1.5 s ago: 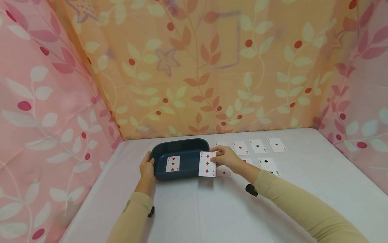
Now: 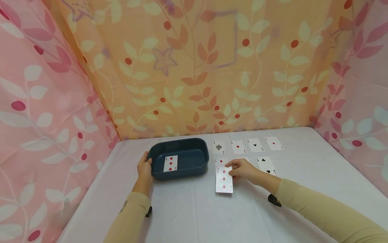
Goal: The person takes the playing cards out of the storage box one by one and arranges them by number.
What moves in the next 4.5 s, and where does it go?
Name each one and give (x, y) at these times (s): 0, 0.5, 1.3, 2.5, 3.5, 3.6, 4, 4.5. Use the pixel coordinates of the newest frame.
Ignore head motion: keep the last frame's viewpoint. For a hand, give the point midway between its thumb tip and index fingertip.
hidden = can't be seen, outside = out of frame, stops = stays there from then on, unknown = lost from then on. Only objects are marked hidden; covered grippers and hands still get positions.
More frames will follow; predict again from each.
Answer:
three of diamonds playing card: (224, 180) (225, 185) (225, 191) stops
right hand: (226, 172) (226, 178) (227, 180) (211, 163) (193, 156) (191, 156) (181, 157) (174, 161)

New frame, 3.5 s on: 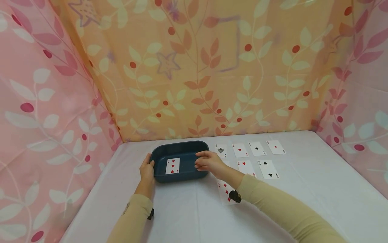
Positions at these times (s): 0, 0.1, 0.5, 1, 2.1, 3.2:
three of hearts playing card: (173, 166) (173, 166) (173, 166) (173, 166) (167, 168) (165, 165)
right hand: (195, 158) (193, 158) (183, 159) (176, 163) (168, 171) (166, 161)

